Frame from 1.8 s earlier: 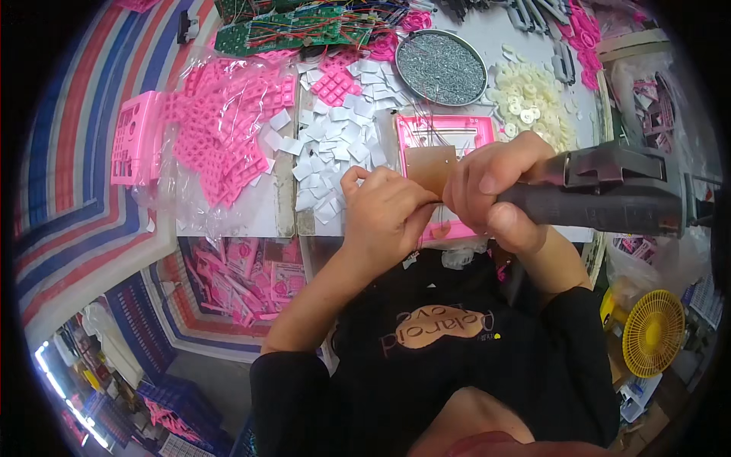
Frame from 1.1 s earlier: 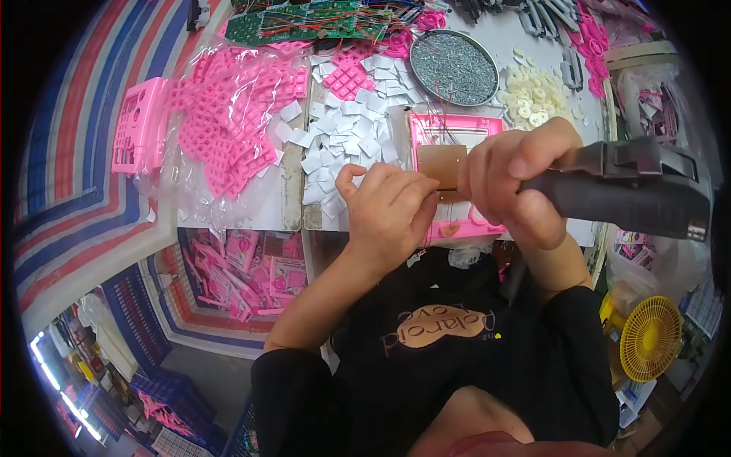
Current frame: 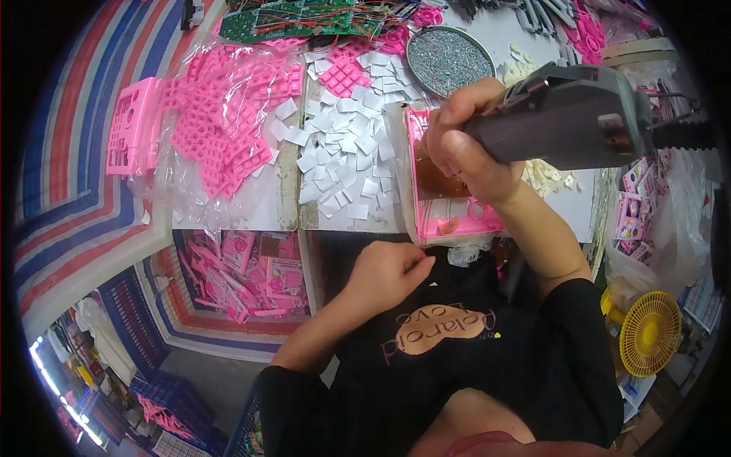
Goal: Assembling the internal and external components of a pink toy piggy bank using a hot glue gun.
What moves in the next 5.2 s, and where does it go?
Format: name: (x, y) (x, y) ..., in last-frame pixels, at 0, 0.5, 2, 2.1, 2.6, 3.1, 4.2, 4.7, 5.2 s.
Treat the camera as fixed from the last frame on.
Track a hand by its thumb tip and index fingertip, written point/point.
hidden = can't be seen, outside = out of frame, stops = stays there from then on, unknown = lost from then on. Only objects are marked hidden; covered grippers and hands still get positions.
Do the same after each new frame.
dark grey electric screwdriver: (548, 123) (525, 101) hidden hidden (547, 52) stops
left hand: (431, 260)/(413, 265) (453, 238)/(452, 225) (429, 200)/(428, 189) (431, 200)/(430, 189) (423, 200)/(425, 190) (431, 206)/(432, 196) (431, 208)/(431, 198) (433, 209)/(428, 200) (430, 202)/(432, 197)
right hand: (435, 137)/(447, 114) (416, 142)/(429, 117) (448, 190)/(452, 178) (449, 191)/(452, 178) (449, 191)/(450, 177) (449, 193)/(448, 183) (447, 205)/(446, 190) (454, 202)/(457, 185) (452, 205)/(450, 186)

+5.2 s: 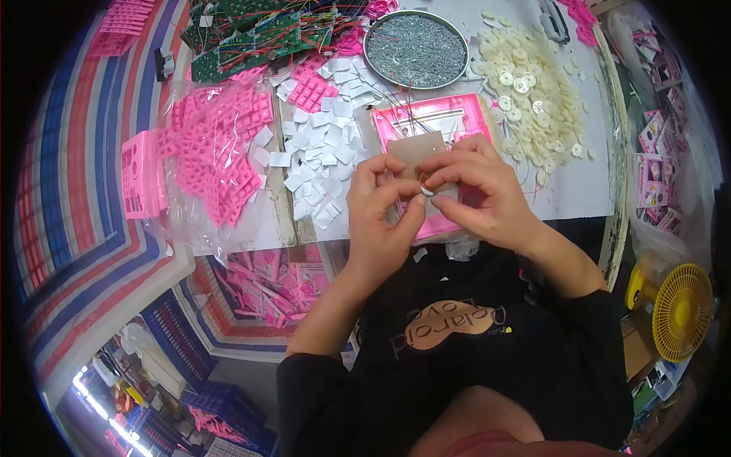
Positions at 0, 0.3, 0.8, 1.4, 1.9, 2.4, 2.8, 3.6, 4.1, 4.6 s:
small brown circuit board with orange wires: (424, 186) (425, 189) (417, 187) (420, 188) (424, 192) (423, 201) (427, 200) (409, 203) hidden hidden
left hand: (418, 199)/(418, 194) (423, 205)/(418, 194) (424, 202)/(414, 190) (420, 198)/(416, 189) (413, 198)/(417, 189) (419, 197)/(419, 178) (419, 210)/(421, 199) (369, 191)/(366, 196) (446, 217)/(441, 211) (457, 235)/(460, 222)
right hand: (439, 200)/(431, 182) (442, 203)/(431, 186) (446, 207)/(424, 183) (434, 198)/(427, 183) (433, 202)/(433, 192) (441, 211)/(436, 200) (439, 215)/(438, 206) (438, 237)/(419, 209) (465, 221)/(458, 201) (496, 224)/(500, 215)

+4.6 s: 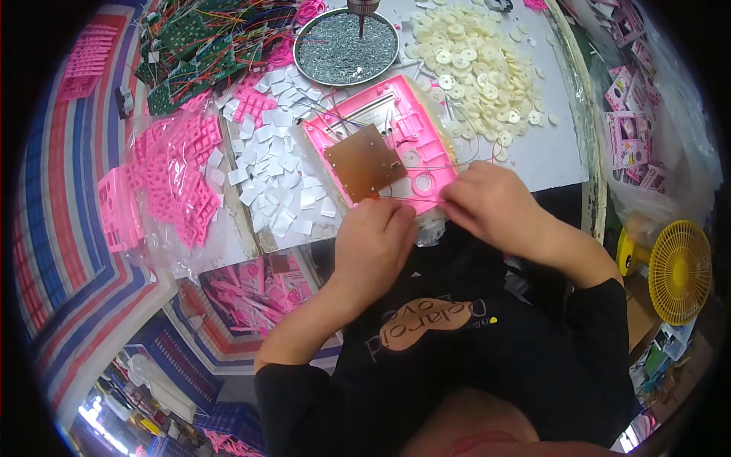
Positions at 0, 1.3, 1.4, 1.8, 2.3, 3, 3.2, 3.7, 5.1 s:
bunch of thin red, blue and black wires: (336, 121) (336, 121) (336, 121) (348, 116) (340, 102) (362, 112) (367, 109) (371, 113) (366, 108)
left hand: (413, 225)/(412, 211) (403, 233)/(441, 202) (399, 235)/(436, 202) (404, 230)/(437, 202) (353, 111)/(340, 101) (358, 124)/(351, 110) (360, 131)/(355, 125) (369, 130)/(364, 125) (362, 139)/(360, 134)
right hand: (451, 207)/(454, 198) (484, 233)/(457, 205) (443, 176)/(430, 159) (361, 116)/(372, 105) (366, 136)/(367, 124) (398, 118)/(384, 105) (406, 122)/(386, 113) (408, 124)/(400, 117) (382, 96)/(367, 83)

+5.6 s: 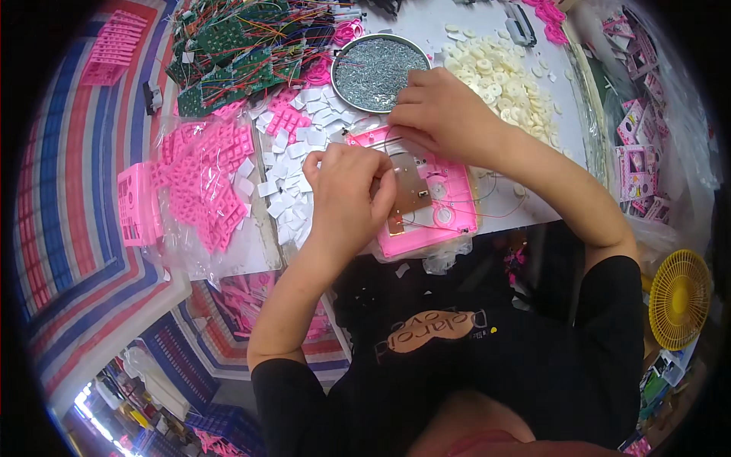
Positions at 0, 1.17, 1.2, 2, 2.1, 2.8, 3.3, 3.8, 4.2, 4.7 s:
black and grey plastic roller mechanism: (520, 25) (520, 25) (520, 25) (520, 25) (520, 25) (520, 25) (520, 25) (520, 25) (524, 25) (488, 162)
bunch of thin red, blue and black wires: (386, 142) (419, 155) (419, 155) (421, 156) (423, 156) (386, 129) (383, 144) (396, 164) (386, 161) (383, 162)
left hand: (389, 178)/(387, 172) (411, 153)/(403, 149) (411, 153)/(403, 149) (408, 147)/(404, 145) (408, 144)/(406, 142) (359, 136)/(344, 134) (381, 153)/(370, 143) (395, 166)/(390, 164) (384, 167)/(380, 166) (379, 173)/(374, 172)
right hand: (409, 137)/(406, 126) (439, 180)/(441, 174) (439, 178)/(441, 171) (441, 179)/(434, 171) (440, 178)/(433, 170) (425, 139)/(415, 131) (395, 153)/(395, 144) (412, 179)/(399, 151) (516, 38)/(524, 21) (525, 148)/(503, 131)

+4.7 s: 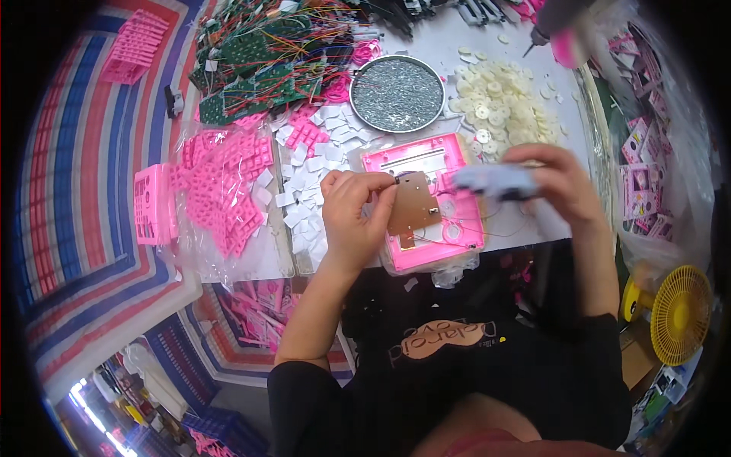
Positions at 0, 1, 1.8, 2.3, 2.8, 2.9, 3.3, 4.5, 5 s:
dark grey electric screwdriver: (565, 11) (565, 11) (565, 11) (508, 9) (431, 21) (414, 26) (575, 142) (514, 190) (490, 223)
black and grey plastic roller mechanism: (497, 182) (412, 199) (408, 211) (423, 199) (423, 199) (423, 199) (423, 199) (416, 207) (415, 206)
bunch of thin red, blue and black wires: (397, 178) (400, 189) (404, 185) (380, 185) stops
left hand: (393, 188)/(389, 187) (388, 197)/(389, 190) (397, 198)/(392, 190) (384, 110)/(375, 105) (403, 91)/(388, 95) (403, 91)/(385, 96) (424, 200)/(418, 192) (419, 228)/(401, 197) (421, 225)/(401, 196)
right hand: (531, 168)/(512, 152) (433, 208)/(418, 180) (429, 221)/(414, 193) (488, 64)/(485, 30) outside outside (533, 152)/(515, 100) (416, 223)/(423, 181) (408, 236)/(418, 204)

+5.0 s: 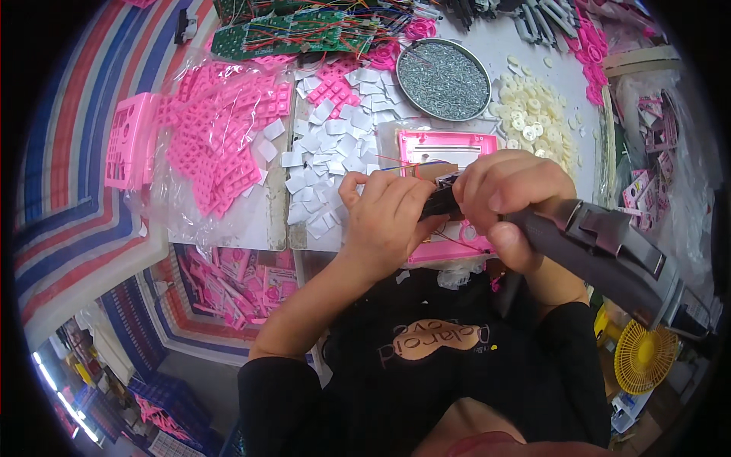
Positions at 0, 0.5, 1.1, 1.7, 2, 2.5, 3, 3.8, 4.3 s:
dark grey electric screwdriver: (583, 246) (595, 128) outside outside hidden outside (610, 173) (581, 213) (617, 178)
black and grey plastic roller mechanism: (443, 200) (453, 195) (450, 190) (463, 200) (463, 200) (463, 200) (448, 193) (443, 199) (453, 195)
left hand: (438, 220)/(429, 186) (438, 220)/(432, 187) (426, 210)/(426, 176) (460, 71)/(446, 3) unknown
right hand: (479, 237)/(497, 205) (489, 237)/(463, 129) (469, 200)/(458, 167) unknown

